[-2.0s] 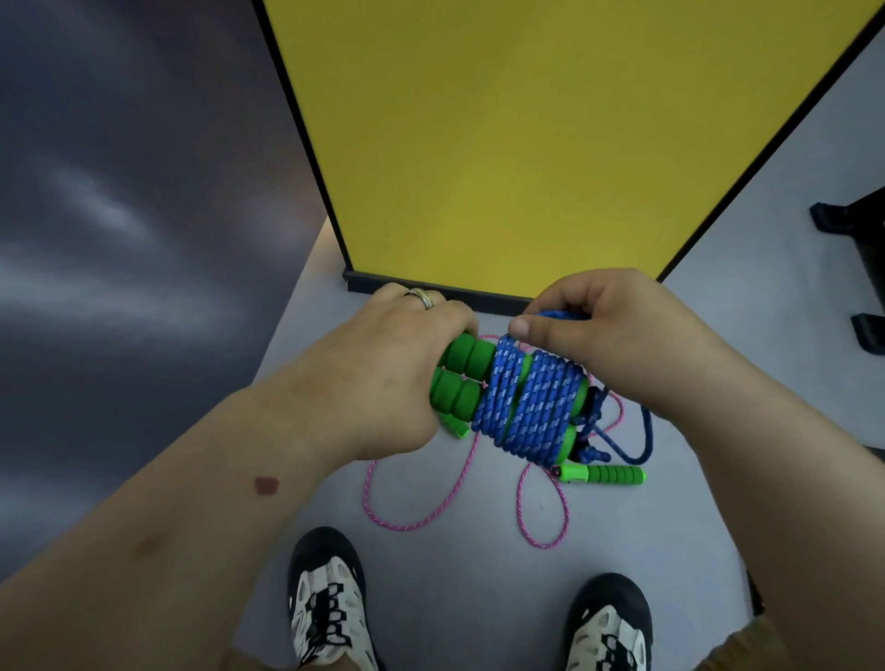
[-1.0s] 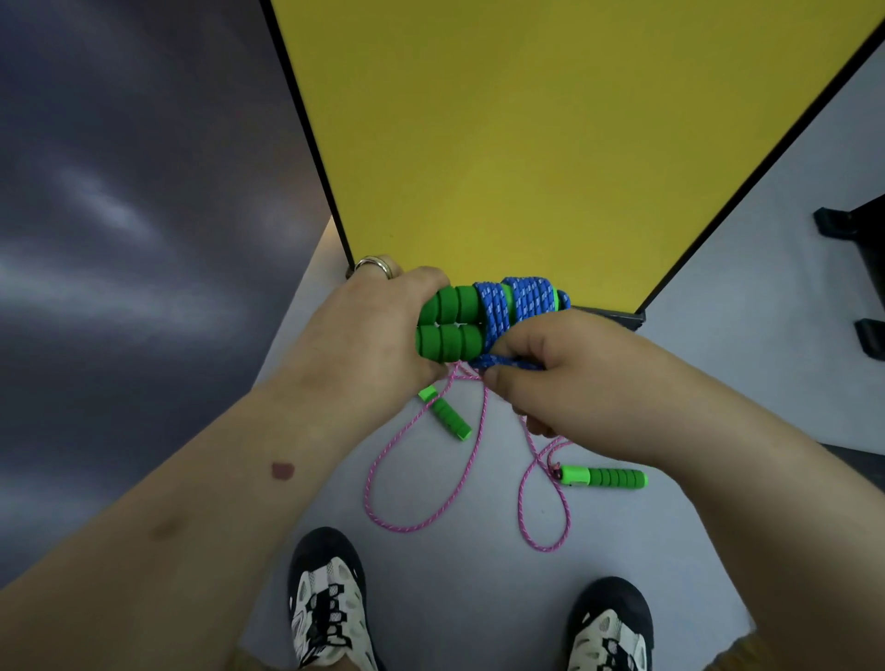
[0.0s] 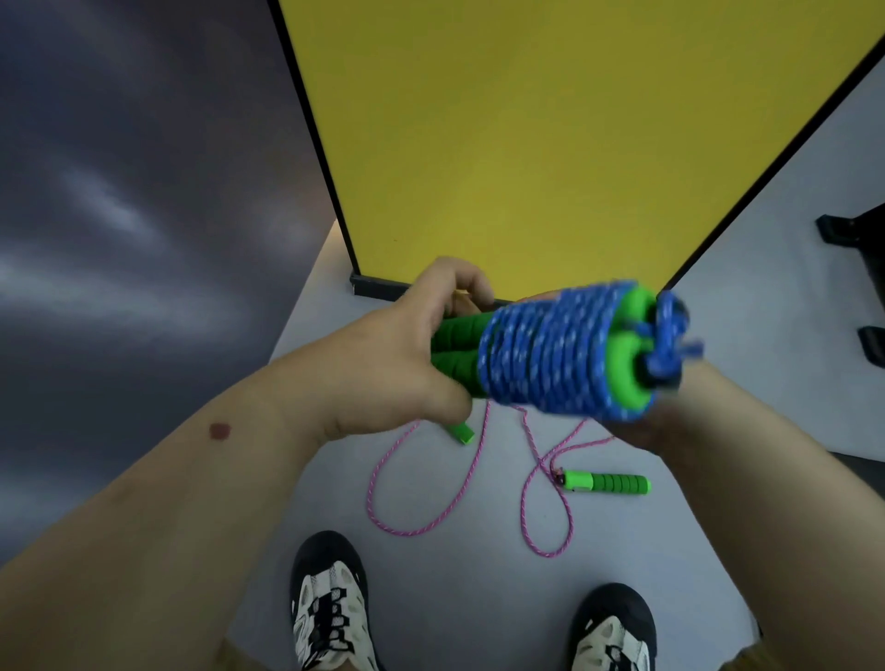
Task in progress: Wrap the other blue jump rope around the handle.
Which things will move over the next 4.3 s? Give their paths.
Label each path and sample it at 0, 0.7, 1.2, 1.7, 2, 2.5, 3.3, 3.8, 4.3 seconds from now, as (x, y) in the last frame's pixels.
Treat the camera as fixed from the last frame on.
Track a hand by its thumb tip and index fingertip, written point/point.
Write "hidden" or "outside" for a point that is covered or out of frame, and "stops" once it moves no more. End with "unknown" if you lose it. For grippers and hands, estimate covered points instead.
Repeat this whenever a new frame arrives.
blue jump rope with green handles: (546, 353) (435, 252) (401, 240) (398, 230) (385, 227) (396, 213) (443, 246) (483, 269) (470, 332)
left hand: (468, 417)/(511, 313) (485, 281)/(493, 282) (453, 265)/(459, 261) (446, 252)/(455, 251) (434, 241)/(439, 240) (461, 247)/(453, 233) (481, 294)/(490, 268) (504, 296)/(491, 277) (491, 261)/(473, 249)
right hand: (528, 339)/(526, 325) (505, 353)/(480, 345) (472, 345)/(480, 346) (486, 332)/(484, 335) (471, 345)/(479, 350) (481, 331)/(484, 332) (471, 340)/(485, 288) (489, 350)/(479, 317) (465, 416)/(466, 356)

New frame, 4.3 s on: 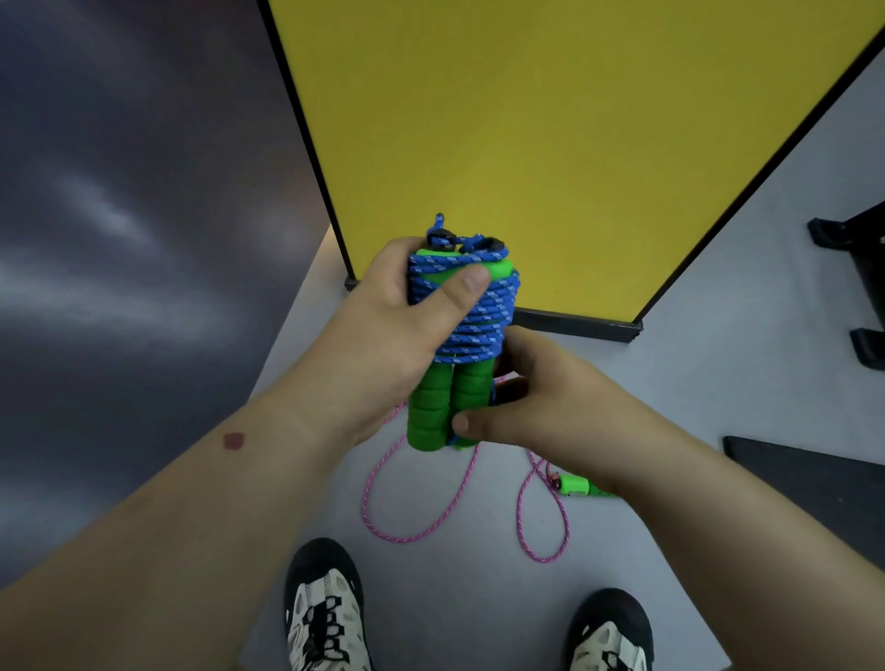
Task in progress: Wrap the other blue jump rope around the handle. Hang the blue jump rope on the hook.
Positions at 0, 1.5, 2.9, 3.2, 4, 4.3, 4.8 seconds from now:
blue jump rope with green handles: (462, 339) (537, 373) hidden hidden hidden hidden hidden
left hand: (481, 269)/(464, 256) (488, 310)/(520, 285) unknown
right hand: (457, 424)/(458, 363) (537, 298)/(505, 278) unknown

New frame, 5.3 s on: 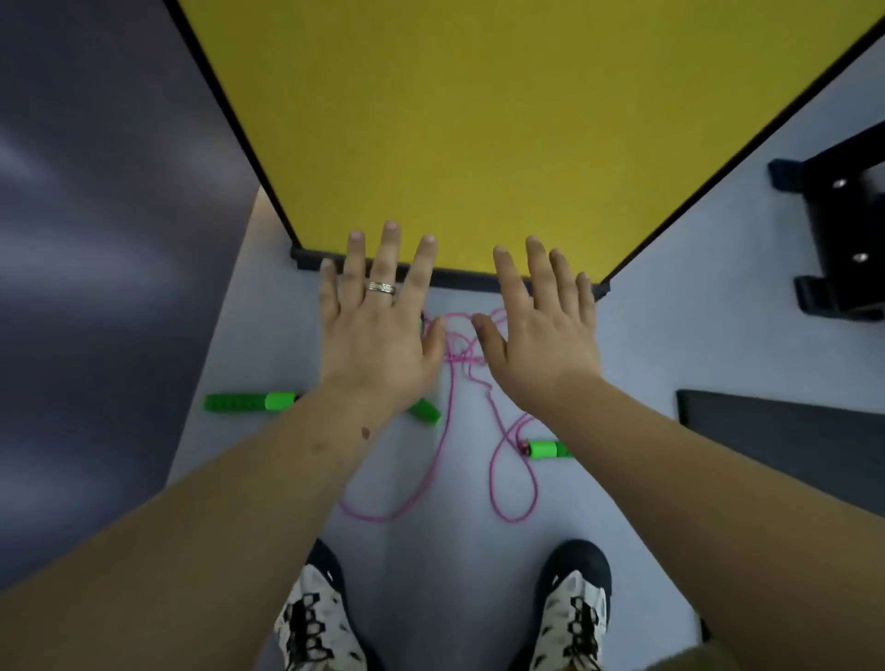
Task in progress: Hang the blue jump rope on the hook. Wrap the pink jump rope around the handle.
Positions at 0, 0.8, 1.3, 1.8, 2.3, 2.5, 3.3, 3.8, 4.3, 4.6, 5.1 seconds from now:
pink jump rope with green handles: (542, 448) (542, 448) (528, 427) (463, 417) (440, 381) (469, 386) (459, 411) (447, 423) stops
left hand: (444, 317)/(423, 235) (495, 432)/(494, 378) (491, 427)/(499, 368) (460, 428)/(459, 386) (435, 342)/(395, 296) (440, 382)/(457, 348) (516, 399)/(503, 393) (491, 421)/(487, 431) (499, 408)/(500, 420) (500, 422)/(499, 434) (503, 416)/(502, 425)
right hand: (481, 310)/(504, 249) (556, 476)/(552, 424) (546, 446)/(544, 429) (475, 434)/(470, 412) (453, 434)/(444, 431) (486, 400)/(504, 431) (495, 408)/(483, 385) (545, 357)/(538, 350) (517, 386)/(503, 372) (558, 354)/(545, 341) (519, 384)/(507, 381)

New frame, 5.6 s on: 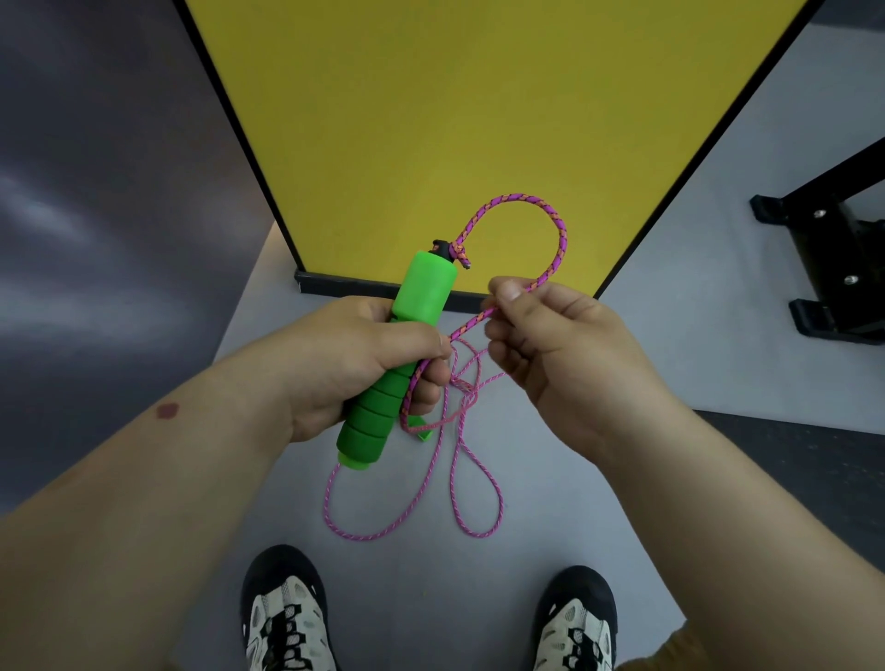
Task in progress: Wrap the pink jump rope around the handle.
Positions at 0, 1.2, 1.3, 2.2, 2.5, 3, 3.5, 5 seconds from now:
right hand: (501, 291)/(488, 295) (520, 280)/(507, 293) (536, 271)/(521, 285) (475, 313)/(466, 322) (507, 292)/(498, 299) (467, 323)/(462, 323) (464, 327)/(454, 333) (494, 302)/(485, 306)

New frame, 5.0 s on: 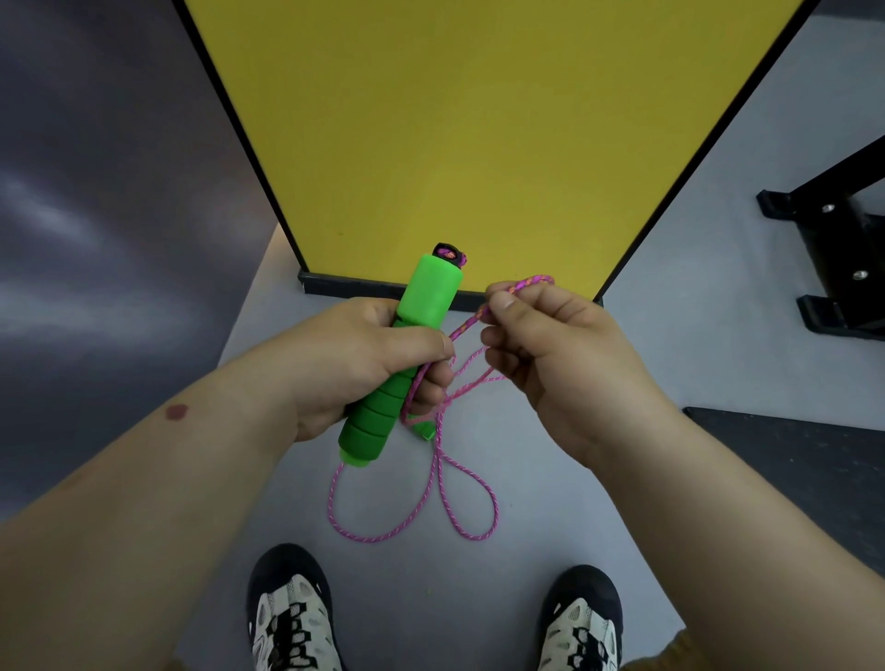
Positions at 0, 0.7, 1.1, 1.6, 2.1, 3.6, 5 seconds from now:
right hand: (493, 300)/(484, 304) (495, 297)/(486, 302) (489, 300)/(482, 303) (532, 272)/(519, 279) (492, 300)/(482, 306) (527, 274)/(519, 286) (527, 276)/(517, 287)

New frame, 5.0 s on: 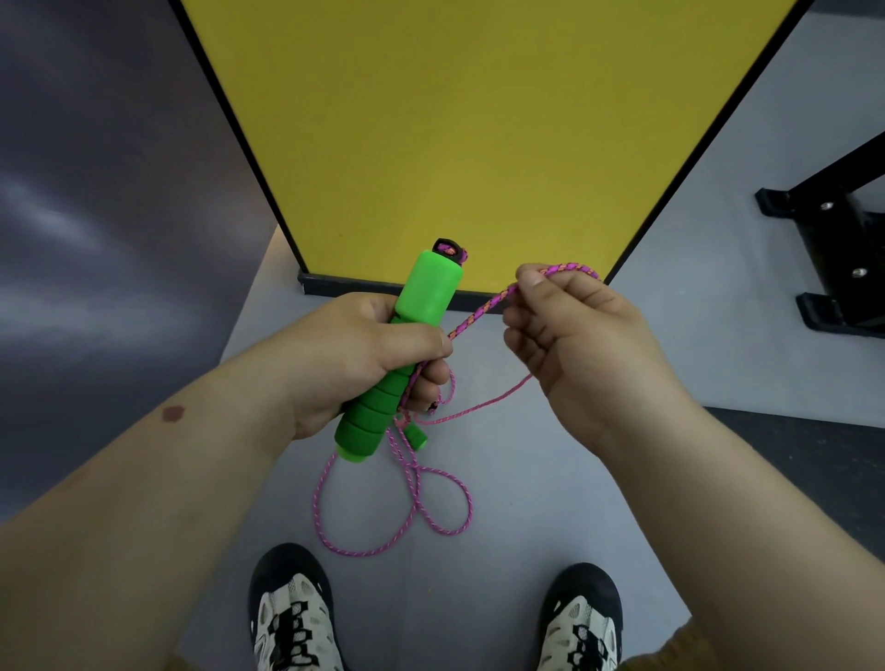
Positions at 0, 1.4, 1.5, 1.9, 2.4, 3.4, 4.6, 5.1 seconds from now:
right hand: (523, 275)/(513, 287) (513, 281)/(505, 289) (484, 299)/(477, 304) (515, 280)/(511, 297) (457, 328)/(451, 334) (525, 272)/(518, 282) (483, 306)/(476, 316) (469, 311)/(468, 322)

